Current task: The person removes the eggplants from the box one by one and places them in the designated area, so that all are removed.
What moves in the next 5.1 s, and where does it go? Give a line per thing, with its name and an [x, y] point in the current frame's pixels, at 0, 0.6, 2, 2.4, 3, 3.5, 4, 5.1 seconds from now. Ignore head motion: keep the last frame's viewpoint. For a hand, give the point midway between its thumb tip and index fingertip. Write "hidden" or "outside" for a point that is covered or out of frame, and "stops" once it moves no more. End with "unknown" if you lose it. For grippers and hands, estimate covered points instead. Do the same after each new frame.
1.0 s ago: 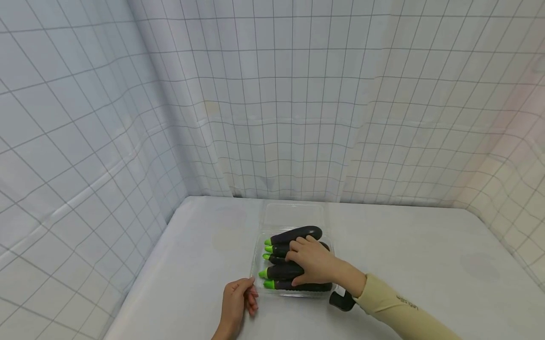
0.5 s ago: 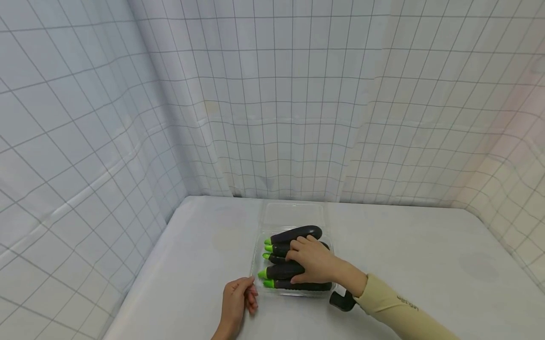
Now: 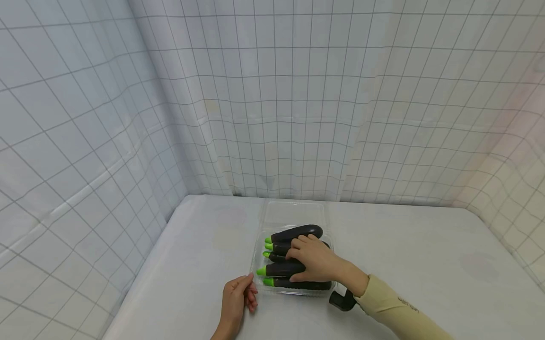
dark purple eggplant with green stem: [289, 269] [288, 268] [288, 263] [288, 261] [288, 259] [287, 255] [288, 250] [299, 235]
right hand: [280, 270] [280, 269] [281, 266] [280, 264] [280, 262] [280, 259] [281, 255] [292, 241]

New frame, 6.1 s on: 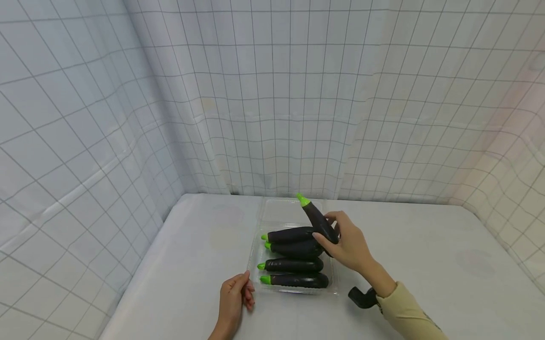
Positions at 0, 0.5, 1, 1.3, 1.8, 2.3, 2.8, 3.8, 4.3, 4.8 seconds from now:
dark purple eggplant with green stem: [319, 221] [334, 222] [346, 224] [351, 229] [355, 237] stops
right hand: [311, 227] [324, 222] [336, 221] [341, 224] [345, 231] stops

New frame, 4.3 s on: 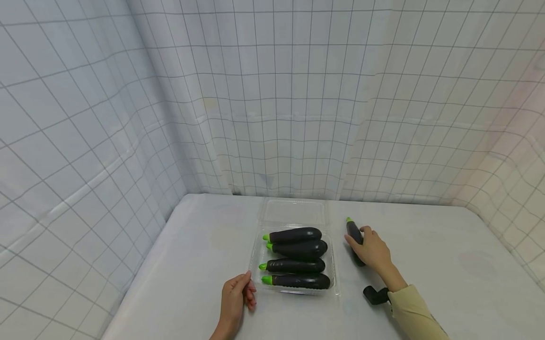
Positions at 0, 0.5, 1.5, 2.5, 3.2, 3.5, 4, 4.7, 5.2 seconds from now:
right hand: [345, 233] [347, 234] [348, 231] [322, 222] [299, 235] [292, 243] [288, 253] stops

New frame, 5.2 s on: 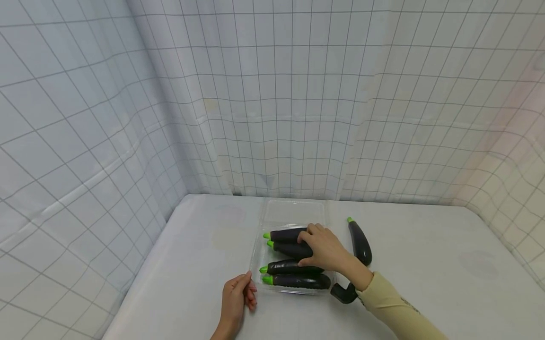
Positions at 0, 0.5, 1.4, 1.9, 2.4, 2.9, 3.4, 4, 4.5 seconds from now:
dark purple eggplant with green stem: [297, 250] [297, 251] [297, 250] [295, 251] [295, 250] [294, 248] [294, 246] [296, 241] [301, 229]
right hand: [290, 254] [291, 255] [291, 254] [289, 254] [288, 253] [288, 252] [287, 252] [289, 247] [295, 237]

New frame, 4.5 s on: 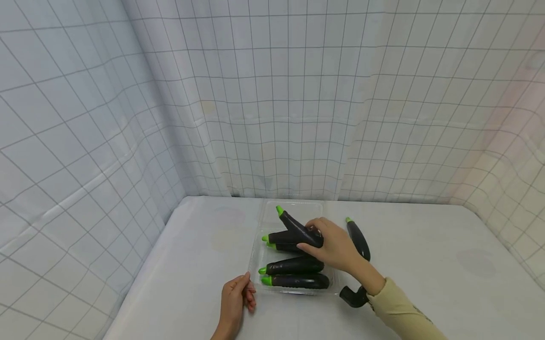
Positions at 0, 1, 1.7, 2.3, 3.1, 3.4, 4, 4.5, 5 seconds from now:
dark purple eggplant with green stem: [300, 230] [336, 214] [357, 218] [369, 225] [373, 234] [374, 236] stops
right hand: [293, 237] [327, 220] [347, 221] [359, 225] [363, 233] [363, 234] [368, 234] [370, 231] [361, 220]

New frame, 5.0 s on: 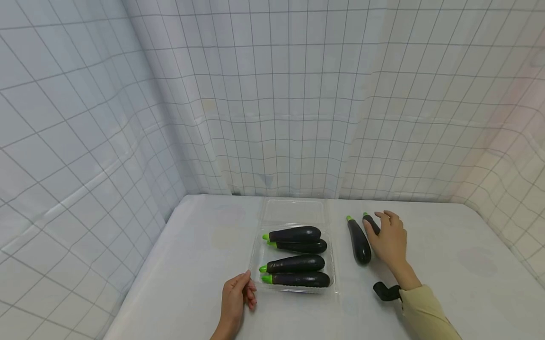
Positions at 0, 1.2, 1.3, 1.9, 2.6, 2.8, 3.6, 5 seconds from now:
right hand: [362, 218] [293, 218] [289, 219] [274, 229] [272, 236] [272, 237] [274, 240] [277, 242]

